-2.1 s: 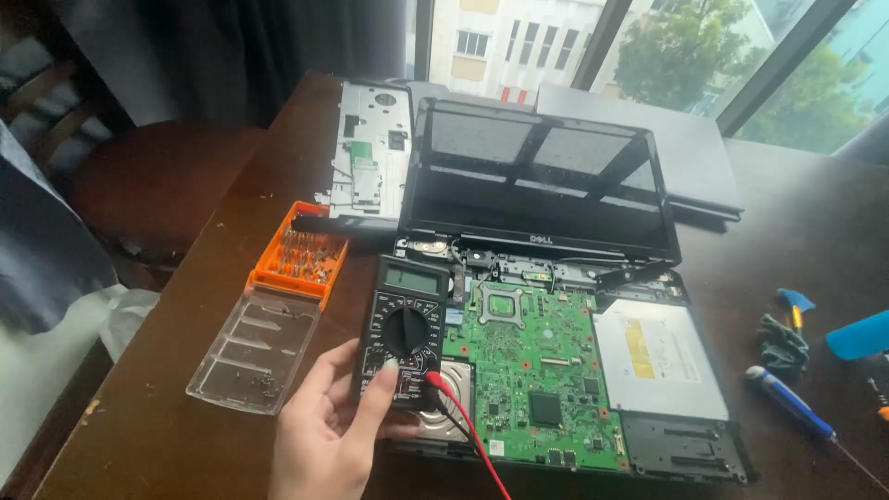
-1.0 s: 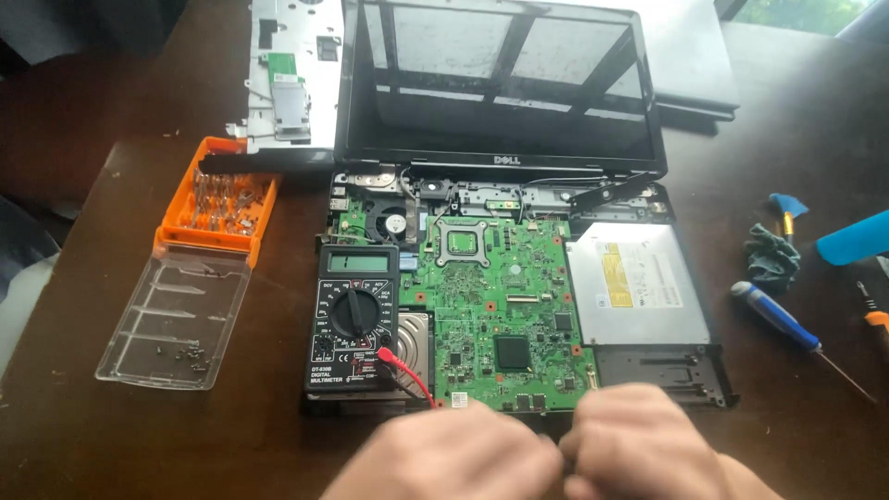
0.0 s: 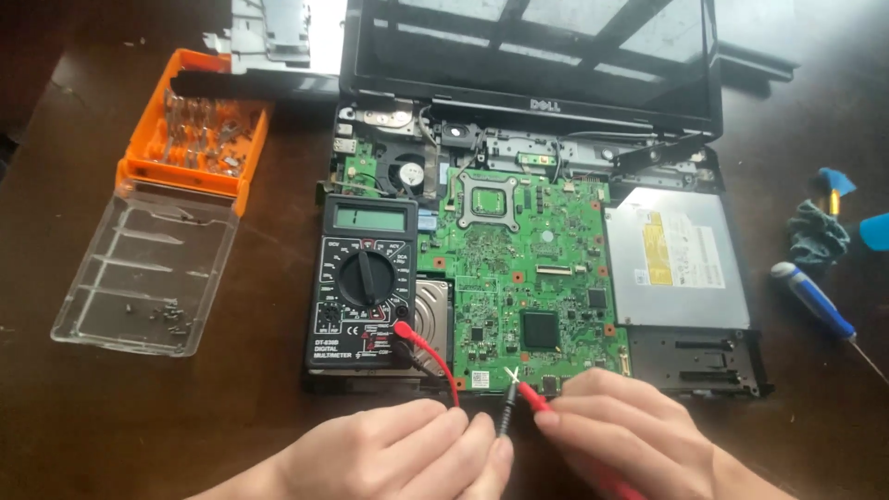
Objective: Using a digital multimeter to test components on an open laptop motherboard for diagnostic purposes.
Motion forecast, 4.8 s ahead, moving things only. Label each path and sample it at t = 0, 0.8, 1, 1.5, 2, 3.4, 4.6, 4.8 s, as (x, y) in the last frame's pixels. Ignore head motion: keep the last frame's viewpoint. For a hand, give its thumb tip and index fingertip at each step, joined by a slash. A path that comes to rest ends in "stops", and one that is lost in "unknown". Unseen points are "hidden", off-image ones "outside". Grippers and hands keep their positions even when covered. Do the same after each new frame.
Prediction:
red test probe: (558, 424) (551, 404) (551, 403) (550, 403) (551, 403) (544, 404) (533, 395) (533, 394)
black test probe: (506, 414) (477, 393) (477, 392) (480, 393) (480, 384) (475, 384) stops
left hand: (498, 451)/(499, 445) (514, 433)/(469, 430) (514, 434)/(471, 426) (514, 435)/(467, 436) (525, 430)/(473, 403) (494, 410)/(433, 420) (501, 403)/(436, 401) (495, 408)/(453, 391)
right hand: (545, 450)/(538, 416) (532, 412)/(522, 389) (532, 410)/(525, 389) (531, 411)/(519, 386) (529, 408)/(519, 383) (527, 420)/(514, 393) (515, 418)/(508, 384) (515, 413)/(509, 382)

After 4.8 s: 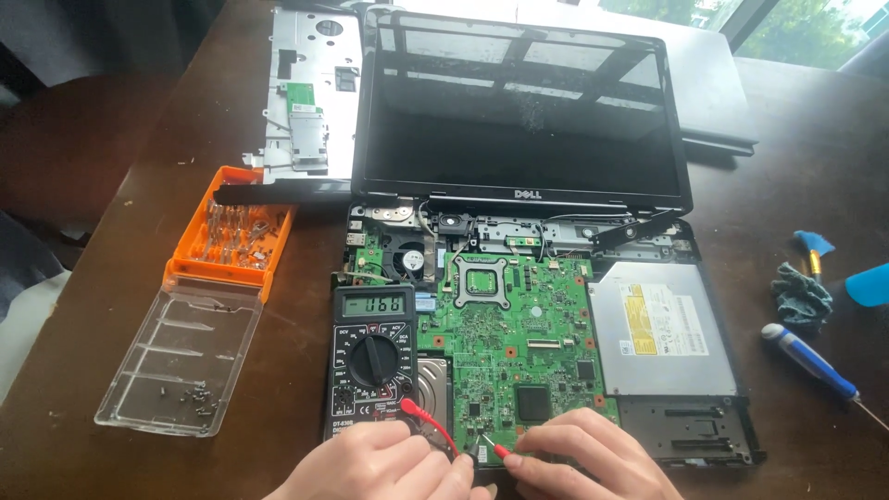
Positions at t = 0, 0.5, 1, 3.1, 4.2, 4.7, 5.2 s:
red test probe: (525, 468) (515, 459) (507, 454) (511, 447) (545, 458) (553, 439) (551, 443)
left hand: (490, 483)/(451, 467) (452, 452)/(455, 455) (444, 454)/(436, 460) unknown
right hand: (509, 487)/(502, 457) (497, 480)/(492, 451) (497, 464)/(497, 454) (503, 456)/(495, 436) (532, 469)/(506, 441) (534, 446)/(509, 431) (535, 450)/(509, 430)

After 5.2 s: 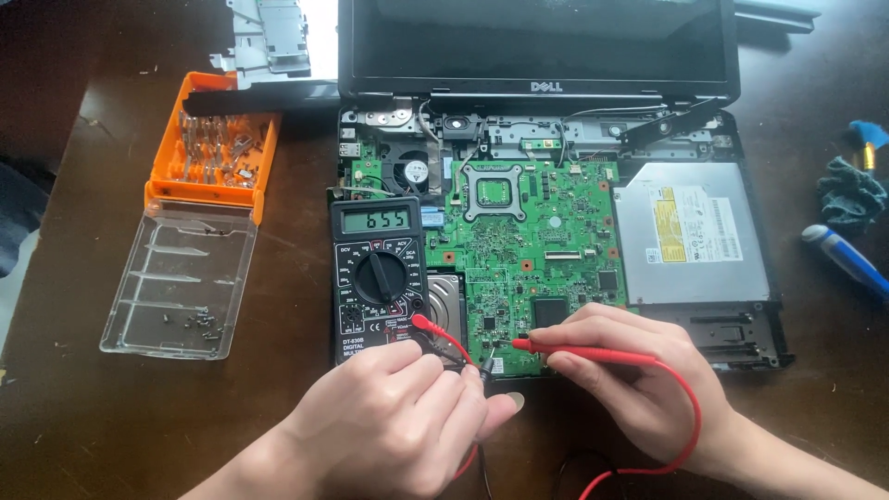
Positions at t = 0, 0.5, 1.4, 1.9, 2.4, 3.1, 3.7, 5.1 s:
left hand: (522, 406)/(447, 415) (521, 406)/(447, 416) (514, 401)/(441, 427) (506, 397)/(439, 431) (505, 397)/(441, 430) (507, 398)/(438, 434) (507, 395)/(436, 428) (511, 395)/(438, 426)

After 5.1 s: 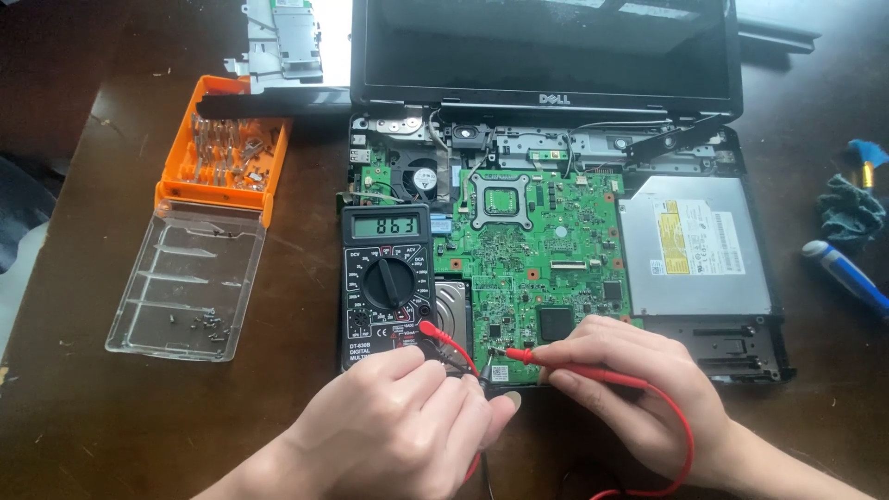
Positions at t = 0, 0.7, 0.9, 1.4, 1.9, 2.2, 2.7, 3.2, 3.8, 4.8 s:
red test probe: (567, 367) (599, 353) (686, 326) (672, 361) (675, 362) (676, 359) (672, 364) (708, 340) stops
black test probe: (485, 381) (484, 379) (503, 394) (570, 399) (578, 392) (578, 391) (580, 391) (596, 384) (608, 373) (607, 378)
left hand: (519, 403)/(445, 433) (522, 412)/(441, 435) (540, 434)/(483, 399) (615, 457)/(550, 409) (613, 430)/(556, 406) (611, 425)/(554, 406) (607, 415)/(536, 435) (634, 430)/(579, 389) (633, 416)/(591, 376) (635, 422)/(586, 385)
right hand: (558, 378)/(531, 358) (591, 364)/(565, 344) (684, 329)/(658, 320) (661, 349)/(644, 371) (645, 345)/(650, 382) (649, 346)/(653, 383) (644, 348)/(646, 386) (694, 312)/(682, 356) (681, 315)/(683, 364) (681, 315)/(682, 365)

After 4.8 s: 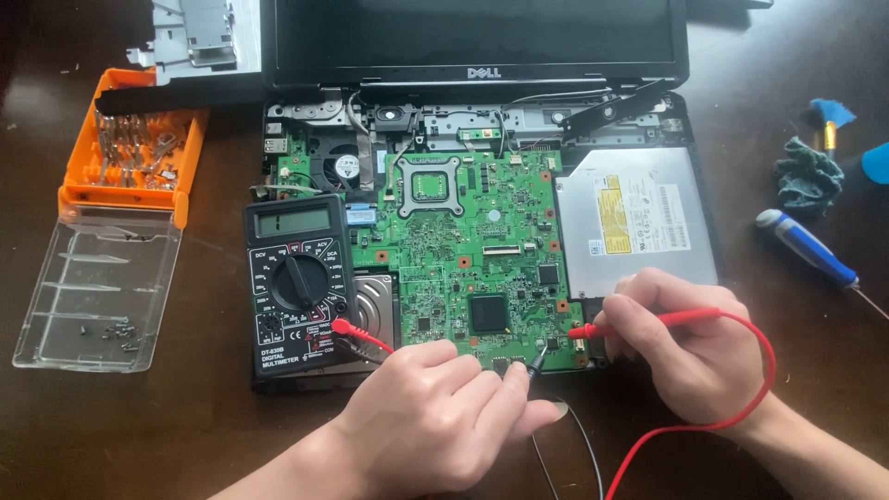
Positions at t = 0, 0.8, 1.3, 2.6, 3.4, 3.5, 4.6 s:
red test probe: (639, 324) (639, 326) (639, 329) (640, 332) (639, 333) (638, 332) (643, 348)
left hand: (560, 412)/(515, 375) (560, 412)/(508, 379) (561, 414)/(498, 392) (561, 410)/(496, 398) (562, 408)/(493, 402) (562, 407)/(493, 404) (560, 420)/(515, 385)
right hand: (614, 295)/(619, 347) (613, 302)/(617, 348) (613, 304)/(623, 354) (612, 309)/(618, 352) (612, 308)/(620, 355) (611, 308)/(620, 353) (612, 322)/(611, 369)

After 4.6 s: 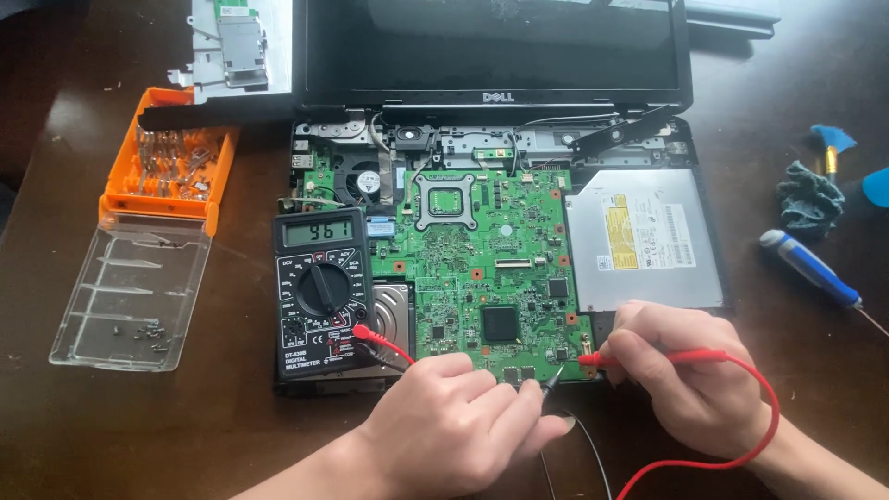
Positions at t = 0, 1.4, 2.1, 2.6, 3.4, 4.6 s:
red test probe: (647, 358) (649, 343) (648, 345) (649, 345) (676, 327) (668, 331)
black test probe: (546, 390) (545, 386) (545, 384) (546, 384) (546, 383) (562, 375)
left hand: (568, 426)/(524, 392) (562, 407)/(501, 420) (563, 406)/(502, 421) (561, 406)/(500, 420) (563, 407)/(497, 423) (578, 393)/(518, 410)
right hand: (618, 333)/(617, 379) (623, 314)/(615, 366) (622, 316)/(616, 367) (622, 317)/(615, 369) (664, 286)/(652, 356) (644, 289)/(635, 349)

